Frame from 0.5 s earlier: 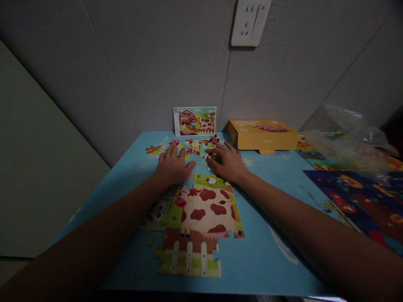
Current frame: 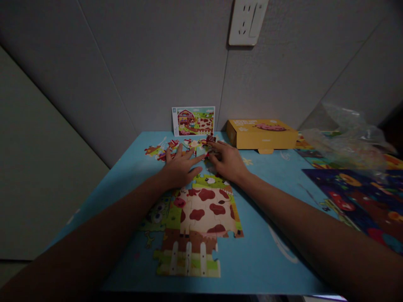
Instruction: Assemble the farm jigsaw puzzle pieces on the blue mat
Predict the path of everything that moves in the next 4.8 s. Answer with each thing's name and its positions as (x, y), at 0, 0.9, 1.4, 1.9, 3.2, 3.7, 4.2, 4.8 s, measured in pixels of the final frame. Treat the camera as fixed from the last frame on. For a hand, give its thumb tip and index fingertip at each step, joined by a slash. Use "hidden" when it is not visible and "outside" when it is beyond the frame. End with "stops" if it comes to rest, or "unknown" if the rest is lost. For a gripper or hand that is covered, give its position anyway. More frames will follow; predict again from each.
dark red and white puzzle piece: (211, 139) (207, 149) (207, 155) (205, 151) hidden hidden hidden hidden
left hand: (200, 168)/(203, 153) (197, 165)/(200, 151) (197, 164)/(205, 153) (187, 165)/(199, 142) (177, 160)/(182, 129) (174, 159)/(175, 147) (179, 159)/(185, 137) (177, 155)/(176, 144)
right hand: (211, 156)/(208, 143) (208, 162)/(206, 145) (210, 158)/(208, 147) (209, 152)/(209, 150) (194, 136)/(198, 134) (195, 155)/(194, 143) (193, 138)/(195, 136) (209, 147)/(213, 143)

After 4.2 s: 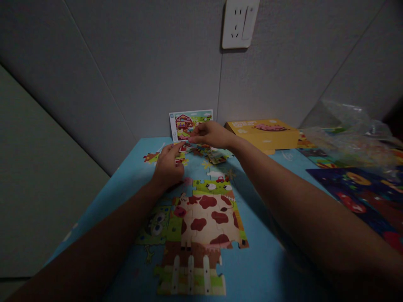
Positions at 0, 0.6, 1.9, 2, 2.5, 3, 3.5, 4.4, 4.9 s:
brown and green fence puzzle piece: hidden (210, 149) (193, 150) (197, 144) (192, 146) (211, 171) (242, 268) (238, 271) (242, 275)
left hand: (178, 165)/(183, 142) (176, 161)/(175, 150) (182, 157)/(182, 151) (178, 158)/(177, 151) (196, 160)/(186, 138) (188, 155)/(191, 142) (186, 154)/(192, 150) (180, 151)/(187, 151) (179, 151)/(185, 152)
right hand: (192, 144)/(194, 140) (209, 152)/(212, 147) (197, 145)/(193, 141) (200, 142)/(196, 137) (188, 146)/(192, 147) (212, 169)/(217, 173) (240, 260)/(255, 269) (238, 268)/(256, 260) (244, 277)/(233, 254)

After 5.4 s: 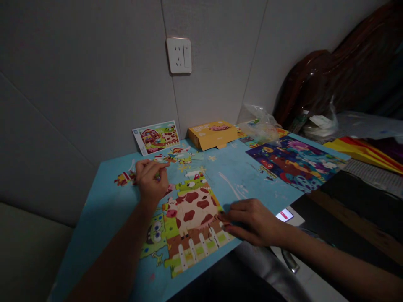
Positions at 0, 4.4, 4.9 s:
right hand: (227, 230)/(219, 222) (228, 222)/(219, 217) (229, 222)/(219, 216)

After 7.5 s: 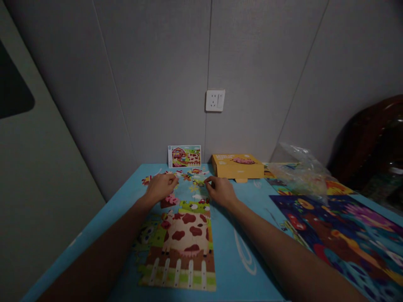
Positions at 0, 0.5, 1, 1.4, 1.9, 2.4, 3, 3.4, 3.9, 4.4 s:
pale green puzzle piece: hidden hidden hidden hidden (212, 182) (215, 183) (195, 182) (193, 188) stops
left hand: (177, 179)/(173, 186) (178, 180)/(172, 188) (177, 179)/(172, 188) (177, 178)/(174, 187) (169, 173)/(168, 178) (175, 180)/(175, 183) (190, 189)/(191, 174) (187, 184)/(195, 177) (186, 183)/(193, 180) (185, 182)/(192, 181)
right hand: (208, 184)/(205, 184) (209, 182)/(207, 183) (207, 183)/(206, 183) (208, 184)/(206, 185) (217, 183)/(214, 180) (212, 186)/(217, 183) (197, 189)/(200, 178) (196, 188)/(196, 185) (196, 187)/(198, 191) (196, 187)/(199, 193)

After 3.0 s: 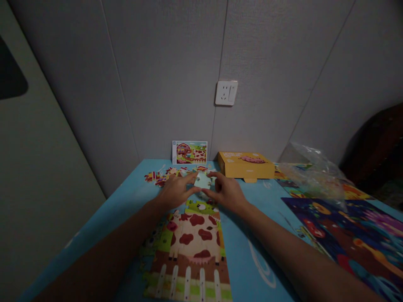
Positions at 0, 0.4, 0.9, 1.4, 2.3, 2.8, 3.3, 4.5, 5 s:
pale green puzzle piece: (202, 180) (201, 187) (199, 186) (198, 186) (197, 185) (196, 192) (194, 194) (199, 191) (196, 195)
left hand: (198, 187)/(198, 172) (195, 182)/(203, 175) (193, 181)/(200, 178) (192, 180)/(200, 179) (191, 190)/(197, 176) (192, 199)/(199, 186) (191, 199)/(194, 193) (192, 196)/(196, 197) (192, 194)/(195, 192)
right hand: (205, 188)/(208, 176) (205, 187)/(203, 183) (205, 186)/(206, 190) (204, 186)/(207, 192) (211, 178)/(209, 181) (202, 192)/(198, 186) (202, 197)/(197, 193) (213, 193)/(204, 186) (204, 205)/(199, 206)

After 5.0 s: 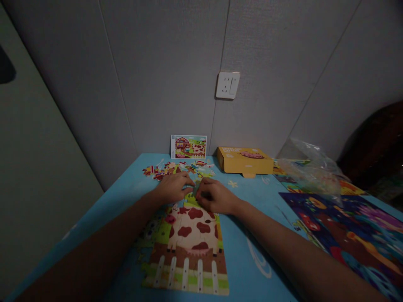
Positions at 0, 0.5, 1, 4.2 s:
right hand: (202, 199)/(198, 200) (189, 226)/(181, 217) (198, 219)/(190, 216) (211, 190)/(215, 188)

